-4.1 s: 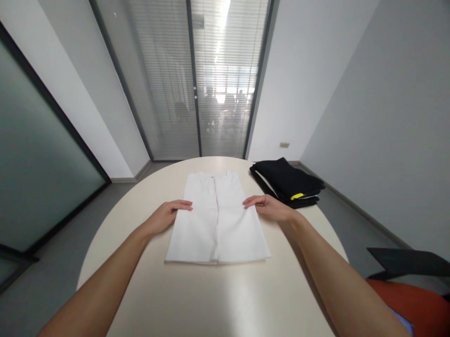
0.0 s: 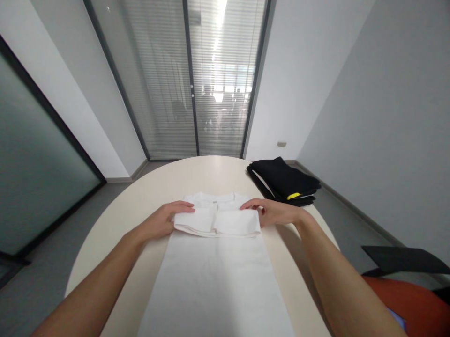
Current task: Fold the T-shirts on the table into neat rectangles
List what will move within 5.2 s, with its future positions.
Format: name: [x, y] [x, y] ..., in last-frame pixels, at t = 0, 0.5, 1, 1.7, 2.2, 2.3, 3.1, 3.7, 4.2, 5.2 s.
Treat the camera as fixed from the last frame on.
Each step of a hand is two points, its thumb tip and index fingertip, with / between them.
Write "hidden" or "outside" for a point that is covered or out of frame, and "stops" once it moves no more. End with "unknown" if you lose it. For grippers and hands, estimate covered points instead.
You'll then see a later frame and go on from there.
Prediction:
white T-shirt: [217, 265] [218, 263] [219, 263] [219, 250] [218, 237] [218, 229] [216, 251] [219, 222] stops
left hand: [188, 222]/[195, 212] [190, 199]/[188, 202] [188, 199]/[184, 193] [191, 193]/[189, 189] [189, 186]/[188, 185] [187, 183]/[183, 184] [168, 243]/[172, 241] [191, 203]/[191, 196] [188, 205]/[180, 204] [193, 202]/[188, 196]
right hand: [256, 228]/[241, 211] [245, 197]/[249, 200] [245, 197]/[251, 202] [244, 188]/[250, 186] [244, 186]/[251, 187] [247, 183]/[253, 184] [270, 238]/[260, 230] [249, 201]/[245, 195] [248, 202]/[253, 198] [243, 199]/[244, 193]

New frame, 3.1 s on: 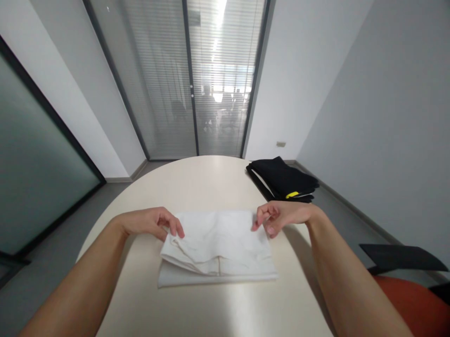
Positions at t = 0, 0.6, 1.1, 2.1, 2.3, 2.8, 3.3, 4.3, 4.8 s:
white T-shirt: [217, 248] [220, 220] [220, 222] [220, 221] [219, 222] [219, 215] stops
left hand: [171, 239]/[174, 238] [192, 202]/[193, 195] [189, 204]/[181, 203] [194, 200]/[189, 195] [194, 207]/[190, 196] [192, 201]/[189, 190] [192, 203]/[184, 193] [188, 225]/[186, 223] [190, 228]/[185, 221]
right hand: [270, 235]/[260, 227] [249, 199]/[245, 194] [249, 201]/[253, 196] [243, 197]/[244, 192] [243, 201]/[244, 194] [244, 195]/[245, 189] [245, 204]/[244, 198] [251, 213]/[249, 213] [245, 228]/[239, 214]

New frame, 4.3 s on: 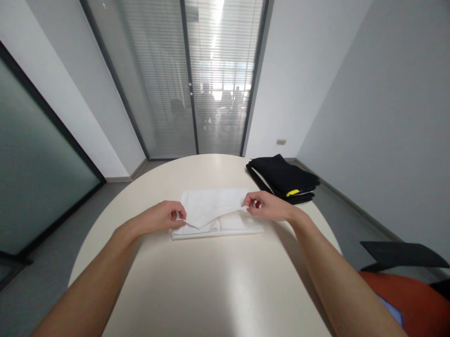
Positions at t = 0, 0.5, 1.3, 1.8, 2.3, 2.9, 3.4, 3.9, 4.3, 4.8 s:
white T-shirt: [217, 213] [217, 213] [216, 213] [218, 215] [219, 222] [219, 223] [219, 223] [219, 224] [214, 225] [217, 225]
left hand: [186, 223]/[184, 221] [188, 226]/[183, 219] [183, 195]/[183, 191] [183, 196]/[187, 193] [185, 199]/[179, 209] [186, 200]/[180, 202] [188, 206]/[183, 202] [188, 210]/[185, 205] [206, 206]/[205, 192] [212, 221]/[210, 201]
right hand: [249, 211]/[248, 211] [244, 225]/[238, 211] [232, 225]/[225, 212] [243, 196]/[240, 190] [244, 202]/[246, 195] [244, 202]/[249, 200] [245, 203]/[248, 199] [247, 207]/[249, 198] [220, 212]/[219, 193] [223, 208]/[222, 196]

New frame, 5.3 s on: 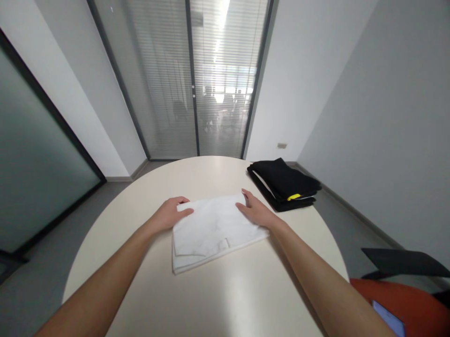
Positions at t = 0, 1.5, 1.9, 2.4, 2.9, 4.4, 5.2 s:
white T-shirt: [215, 230] [209, 235] [209, 223] [218, 227] [227, 223] [288, 176] [295, 179]
right hand: [237, 203]/[241, 189] [238, 203]/[239, 204] [240, 200]/[250, 218] [232, 209]/[240, 212] [239, 200]/[238, 194] [296, 161]/[298, 158] [261, 172]/[268, 163]

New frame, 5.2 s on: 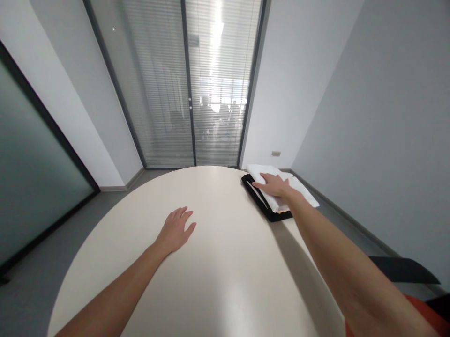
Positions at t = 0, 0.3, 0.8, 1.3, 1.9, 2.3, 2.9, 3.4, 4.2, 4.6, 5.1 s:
white T-shirt: [285, 190] [280, 189] [280, 189] [280, 189] [280, 189] [280, 189] [276, 188] [273, 187] [262, 198] [260, 201] [233, 203]
left hand: [194, 222]/[192, 213] [194, 222]/[193, 213] [208, 221]/[206, 207] [207, 222]/[206, 208] unknown
right hand: [254, 184]/[260, 175] [231, 196]/[231, 188] unknown

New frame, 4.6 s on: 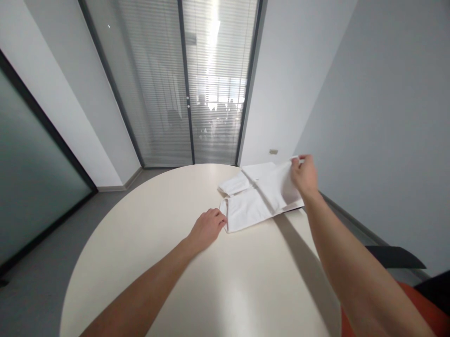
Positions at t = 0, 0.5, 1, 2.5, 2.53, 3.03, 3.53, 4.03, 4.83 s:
white T-shirt: [260, 194] [236, 193] [178, 241] [195, 260] [195, 260] [195, 260] [195, 260] [184, 235] [167, 214]
black T-shirt with yellow and white print: [263, 191] [263, 191] [253, 200] [232, 221] [231, 219] [224, 223] [229, 204] [332, 223] [261, 224]
left hand: [225, 222]/[226, 225] [126, 153]/[135, 146] [98, 130]/[121, 137] [193, 178]/[197, 176] [185, 176]/[191, 174] [196, 193]/[204, 209] [184, 216]/[183, 215] [225, 283]/[238, 271] [115, 130]/[119, 131]
right hand: [295, 160]/[298, 158] [383, 132]/[347, 123] [254, 196]/[257, 194] [240, 232]/[241, 214] [240, 228]/[243, 213] [249, 231]/[254, 229] [290, 143]/[290, 139] [436, 33]/[439, 11] [241, 157]/[246, 153]

